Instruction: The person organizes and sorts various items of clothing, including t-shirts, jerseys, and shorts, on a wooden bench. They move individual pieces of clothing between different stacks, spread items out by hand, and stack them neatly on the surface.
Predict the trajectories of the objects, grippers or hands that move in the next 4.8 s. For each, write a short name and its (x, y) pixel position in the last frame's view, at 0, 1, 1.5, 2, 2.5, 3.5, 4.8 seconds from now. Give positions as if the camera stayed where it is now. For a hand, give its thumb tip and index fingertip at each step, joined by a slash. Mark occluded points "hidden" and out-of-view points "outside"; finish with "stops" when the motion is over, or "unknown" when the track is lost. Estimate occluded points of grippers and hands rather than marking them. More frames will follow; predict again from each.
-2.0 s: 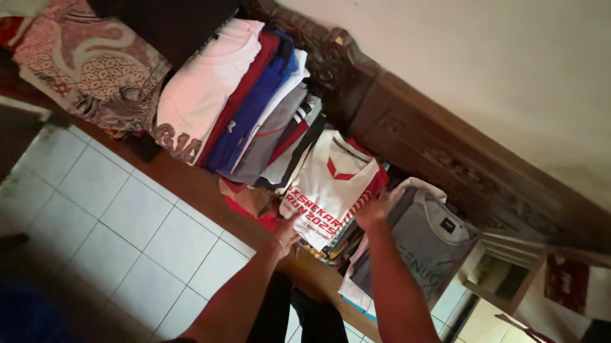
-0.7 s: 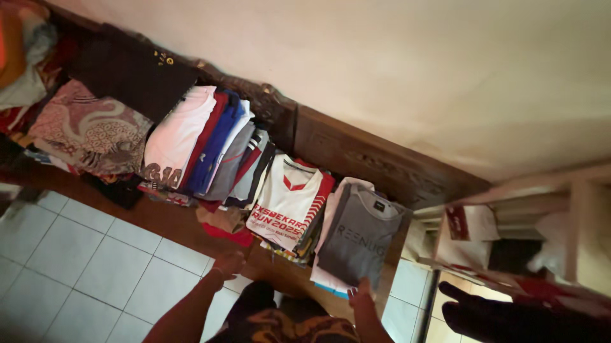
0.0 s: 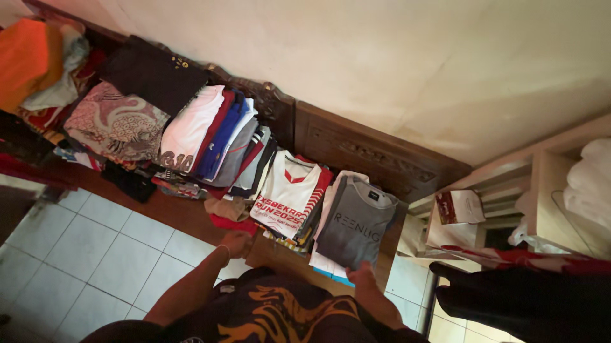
dark gray lettered t-shirt: (355, 224) (355, 224) (355, 224) (360, 217) (359, 178) (294, 224) (289, 191)
left hand: (254, 234)/(256, 234) (256, 246)/(259, 246) (254, 249)/(258, 249) (262, 245)/(267, 245) (334, 196)/(340, 199) (264, 248)/(272, 237) (265, 215)/(254, 212)
right hand: (342, 257)/(362, 249) (348, 290)/(352, 282) (357, 243)/(355, 249) (366, 234)/(356, 240) (376, 188)/(372, 186) (318, 199)/(303, 197) (318, 185)/(320, 187)

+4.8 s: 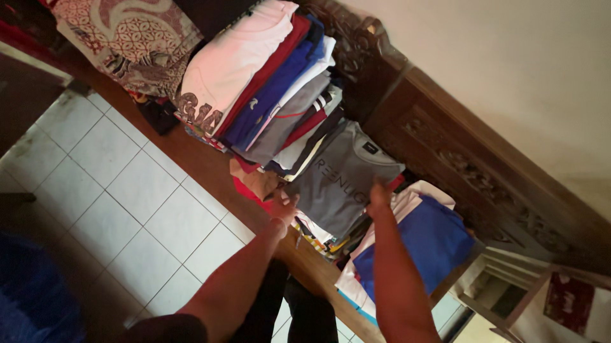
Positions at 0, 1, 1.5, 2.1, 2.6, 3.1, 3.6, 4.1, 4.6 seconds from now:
dark gray lettered t-shirt: (342, 181) (340, 196) stops
blue shorts with white trim: (425, 246) (425, 246) (425, 246) (426, 255) (428, 240) (407, 249) (407, 256) (403, 301) (467, 321)
left hand: (299, 195)/(286, 185) (295, 233)/(300, 224) (305, 258)/(310, 253) (298, 272)/(304, 263) (359, 258)/(357, 247) (383, 213)/(406, 222) (484, 280)/(445, 251) (547, 311)/(518, 277) (569, 296)/(558, 262)
right hand: (378, 177)/(377, 176) (408, 279)/(432, 276) (398, 288)/(410, 283) (422, 285)/(422, 287) (432, 271)/(436, 267) (432, 285)/(427, 273) (513, 291)/(531, 266) (508, 335)/(476, 286) outside/(551, 307)

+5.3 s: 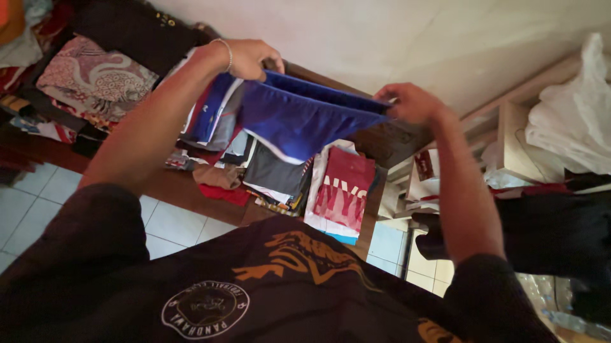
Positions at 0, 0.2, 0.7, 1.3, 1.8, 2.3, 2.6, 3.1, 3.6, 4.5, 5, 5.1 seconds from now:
blue shorts with white trim: (307, 116) (318, 111) (309, 136) (329, 109) (341, 109) (306, 150) (303, 158) (295, 176) (297, 192) (295, 165) (285, 166) (284, 166)
left hand: (263, 79)/(279, 72) (266, 82)/(289, 72) (274, 74)/(272, 85) (288, 82)/(284, 47) (233, 20)/(295, 49) (266, 115)/(279, 117) (263, 150)/(263, 153) (259, 148)/(260, 148) (263, 190)/(261, 178) (269, 195)/(269, 195) (264, 193)/(265, 197) (272, 194)/(269, 197)
right hand: (389, 114)/(375, 101) (388, 106)/(387, 88) (393, 103)/(392, 113) (413, 101)/(424, 82) (455, 94)/(416, 72) (364, 142)/(349, 143) (350, 165)/(342, 164) (346, 172)/(355, 159) (345, 184)/(347, 175) (301, 130)/(302, 128) (276, 130)/(279, 129) (276, 130)/(277, 127)

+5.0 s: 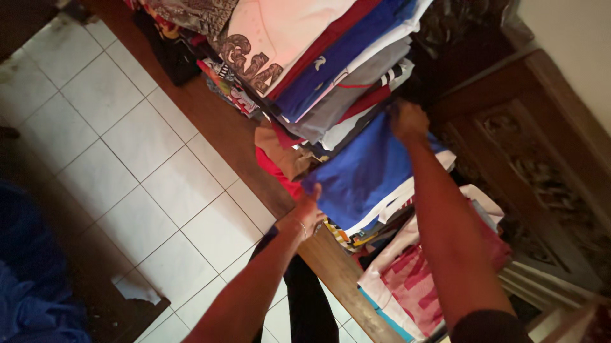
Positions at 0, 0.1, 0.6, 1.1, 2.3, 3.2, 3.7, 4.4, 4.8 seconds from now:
blue shorts with white trim: (370, 173) (370, 173) (384, 162) stops
red NYC t-shirt: (420, 281) (420, 281) (420, 281) (420, 281) (450, 263) (394, 160) (390, 166) (386, 163) (387, 170)
left hand: (319, 187)/(318, 188) (330, 197)/(322, 192) (342, 236)/(341, 237) (375, 267)/(376, 262) (445, 273)/(451, 271) (333, 184)/(340, 183) (344, 200)/(344, 199) (322, 169)/(315, 165) (327, 171)/(321, 163)
right hand: (389, 107)/(392, 106) (389, 106)/(392, 102) (439, 226)/(443, 213) (411, 299)/(420, 282) outside (442, 166)/(427, 147) (439, 160)/(438, 152) (419, 170)/(437, 162) (428, 169)/(468, 158)

